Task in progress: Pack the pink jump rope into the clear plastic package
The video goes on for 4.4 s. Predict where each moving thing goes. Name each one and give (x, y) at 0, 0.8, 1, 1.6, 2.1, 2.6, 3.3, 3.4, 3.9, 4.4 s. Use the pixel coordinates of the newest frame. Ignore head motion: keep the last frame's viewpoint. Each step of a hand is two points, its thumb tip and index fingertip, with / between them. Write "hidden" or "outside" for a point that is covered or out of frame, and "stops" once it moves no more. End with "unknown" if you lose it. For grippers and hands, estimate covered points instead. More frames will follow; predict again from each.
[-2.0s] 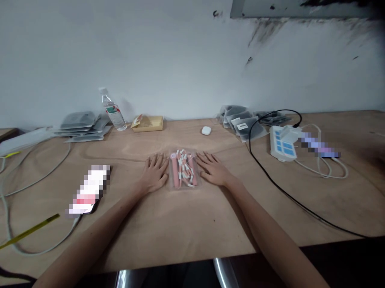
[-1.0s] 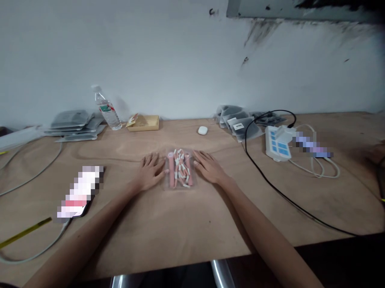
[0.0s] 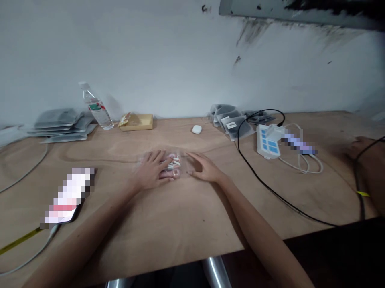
pink beaded jump rope: (164, 166) (164, 169) (164, 169) (163, 169) (164, 171) (168, 170) (183, 169) (183, 168) (182, 165) (194, 156)
clear plastic package: (161, 166) (162, 170) (161, 170) (161, 170) (160, 172) (159, 171) (159, 170) (159, 170) (160, 165) (154, 150)
left hand: (173, 179)/(174, 158) (174, 180)/(173, 159) (173, 180)/(172, 160) (170, 182)/(169, 155) (172, 183)/(171, 159) (172, 184)/(172, 161) (170, 185)/(170, 160) (171, 185)/(170, 160) (165, 175)/(165, 154) (157, 160)/(156, 154)
right hand: (188, 172)/(185, 152) (187, 168)/(182, 165) (182, 173)/(176, 162) (185, 165)/(178, 155) (176, 170)/(173, 163) (181, 165)/(180, 165) (190, 180)/(184, 157) (187, 178)/(183, 158) (184, 173)/(182, 157) (196, 164)/(197, 152)

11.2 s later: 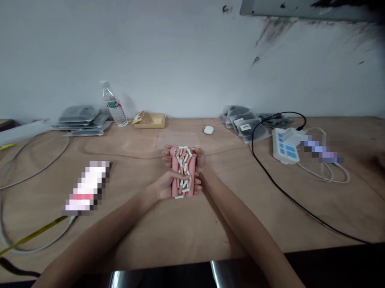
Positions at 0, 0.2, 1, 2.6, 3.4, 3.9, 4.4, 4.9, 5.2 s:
pink beaded jump rope: (183, 171) (184, 171) (185, 170) (180, 161) (184, 169) stops
left hand: (189, 179)/(197, 177) (190, 180)/(196, 175) (191, 177)/(196, 176) (179, 172)/(178, 162) (181, 176)/(185, 160) (178, 173)/(178, 157) (177, 173)/(178, 161) (178, 179)/(178, 161) (178, 178)/(177, 161)

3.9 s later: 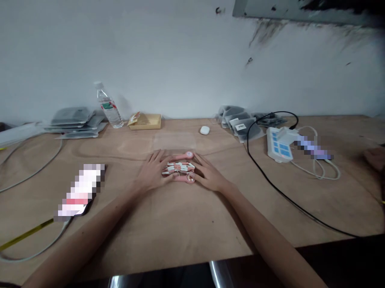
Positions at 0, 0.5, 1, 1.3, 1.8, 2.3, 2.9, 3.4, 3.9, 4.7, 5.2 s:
pink beaded jump rope: (179, 168) (179, 169) (178, 169) (178, 170) (179, 170) (179, 171) (180, 171) (183, 171) (199, 168) (196, 170) (196, 167)
clear plastic package: (174, 142) (174, 142) (174, 142) (174, 142) (174, 142) (174, 142) (174, 142) (165, 151) (161, 157) (166, 167) (165, 167)
left hand: (175, 174)/(175, 157) (174, 173)/(174, 162) (174, 180)/(174, 162) (174, 179)/(173, 162) (174, 179)/(173, 159) (175, 177)/(175, 160) (169, 157)/(164, 141) (158, 161)/(158, 152) (150, 161)/(154, 151) (170, 186)/(172, 156) (176, 178)/(170, 154)
right hand: (190, 174)/(184, 159) (192, 180)/(189, 153) (191, 180)/(190, 154) (191, 180)/(188, 158) (191, 180)/(187, 158) (190, 179)/(187, 158) (191, 181)/(186, 166) (191, 180)/(186, 166) (202, 178)/(201, 154) (197, 180)/(195, 158) (197, 174)/(194, 159)

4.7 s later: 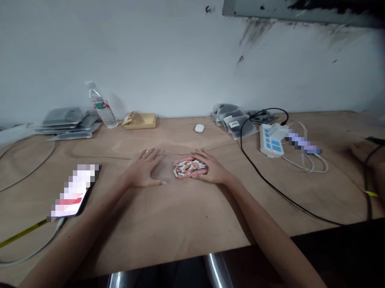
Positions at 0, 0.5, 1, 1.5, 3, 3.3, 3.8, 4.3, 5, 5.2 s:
pink beaded jump rope: (191, 167) (191, 165) (185, 166) (186, 165) (178, 168) (173, 169) (172, 170) (168, 171) stops
left hand: (165, 184)/(167, 155) (171, 176)/(165, 153) (172, 179)/(166, 153) (169, 178)/(163, 153) (171, 181)/(166, 155) (173, 181)/(167, 155) (174, 184)/(169, 157) (178, 183)/(170, 157) stops
right hand: (192, 177)/(189, 156) (192, 172)/(189, 157) (185, 173)/(186, 157) (200, 178)/(195, 154) (190, 178)/(186, 156) (182, 178)/(181, 158) (184, 178)/(182, 159) (178, 179)/(177, 160) (192, 167)/(187, 155) (194, 164)/(186, 157)

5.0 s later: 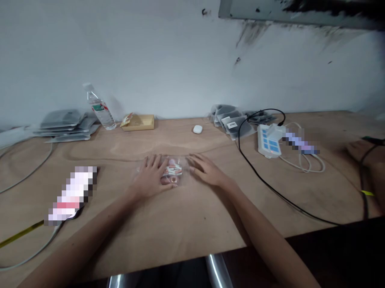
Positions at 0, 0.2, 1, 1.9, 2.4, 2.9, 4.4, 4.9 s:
pink beaded jump rope: (165, 171) (165, 172) (166, 171) (163, 172) (166, 169) (171, 170) (174, 169) (174, 169)
clear plastic package: (161, 172) (162, 173) (162, 172) (160, 173) (164, 170) (171, 172) (174, 170) (174, 170)
left hand: (176, 184)/(169, 158) (176, 184)/(169, 158) (176, 187)/(169, 160) (170, 186)/(166, 160) (168, 181)/(167, 157) (161, 166)/(166, 158) (158, 174)/(159, 159) (158, 174)/(159, 159)
right hand: (190, 168)/(185, 156) (192, 165)/(184, 158) (183, 170)/(178, 165) (180, 185)/(179, 161) (178, 182)/(180, 160) (188, 165)/(186, 157) (191, 170)/(184, 158) (191, 170)/(184, 158)

